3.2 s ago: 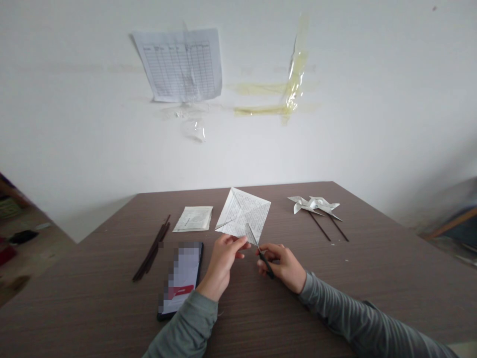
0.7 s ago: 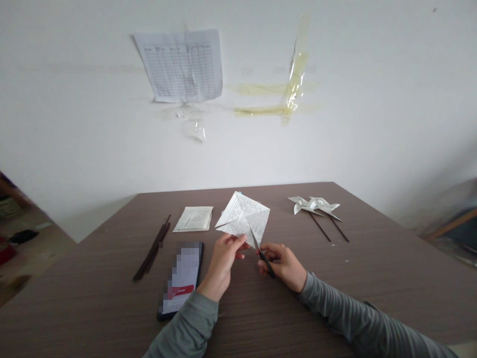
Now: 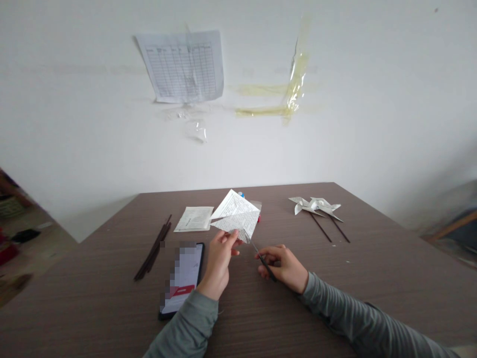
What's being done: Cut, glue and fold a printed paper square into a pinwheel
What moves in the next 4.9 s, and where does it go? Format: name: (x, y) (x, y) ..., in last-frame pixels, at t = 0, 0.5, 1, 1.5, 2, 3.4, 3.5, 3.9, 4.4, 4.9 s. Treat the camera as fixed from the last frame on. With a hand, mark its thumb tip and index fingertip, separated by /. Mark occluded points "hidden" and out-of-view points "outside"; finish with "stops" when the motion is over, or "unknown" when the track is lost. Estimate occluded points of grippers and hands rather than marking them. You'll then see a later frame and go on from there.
printed paper square with diagonal creases: (237, 214) (245, 222) (252, 223) (255, 227) (254, 223) (255, 222) (255, 222) (253, 221) (243, 217) (237, 212)
black-handled scissors: (260, 257) (272, 242) (281, 229) (282, 230) (281, 231) (276, 234) (276, 234) (274, 235) (276, 236) (268, 249)
left hand: (244, 228)/(237, 234) (249, 234)/(244, 238) (254, 238)/(247, 244) (249, 237)/(247, 240) (253, 241)/(247, 239) (253, 237)/(247, 238) (255, 239)/(248, 238) (259, 242)/(252, 241) (250, 238)/(245, 238) (245, 232)/(238, 233)

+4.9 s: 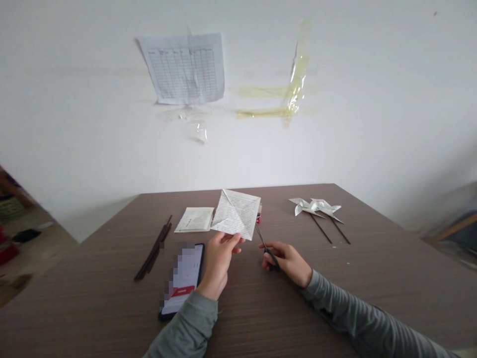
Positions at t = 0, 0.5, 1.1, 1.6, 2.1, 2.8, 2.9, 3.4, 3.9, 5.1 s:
black-handled scissors: (268, 251) (263, 259) stops
right hand: (257, 254)/(257, 252) (253, 269)/(258, 267) (254, 274)/(259, 271) (254, 275)/(259, 271) (252, 275)/(258, 271) (252, 275)/(259, 271) (252, 275)/(259, 271) (252, 275)/(260, 272) (252, 273)/(259, 271) (253, 269)/(258, 269)

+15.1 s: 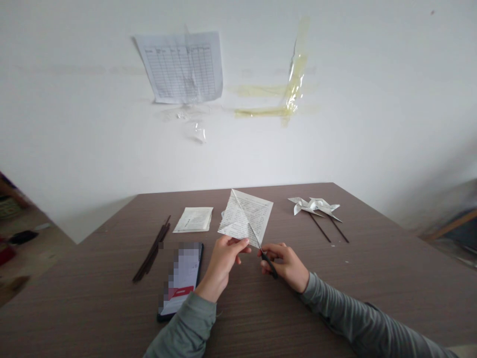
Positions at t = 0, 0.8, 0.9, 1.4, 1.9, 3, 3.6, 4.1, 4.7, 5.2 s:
printed paper square with diagonal creases: (245, 216) (246, 217) (246, 217) (245, 224) (245, 230) (259, 244) (262, 246) stops
black-handled scissors: (263, 255) (264, 255) (264, 255) (264, 256) (277, 258) (266, 236) (260, 244) (260, 244) (254, 244) (252, 244)
left hand: (254, 239)/(244, 241) (254, 240)/(245, 241) (254, 240)/(246, 241) (252, 239)/(245, 238) (248, 243)/(239, 239) (245, 259)/(252, 256) (249, 262)/(257, 260) (250, 261)/(257, 259) (250, 262)/(256, 259) (243, 258)/(250, 261)
right hand: (251, 261)/(256, 262) (250, 260)/(256, 264) (250, 261)/(256, 264) (252, 267)/(257, 264) (266, 268)/(271, 265) (269, 242)/(262, 235) (264, 248)/(258, 247) (278, 246)/(270, 249) (268, 252)/(262, 253) (270, 253)/(261, 243)

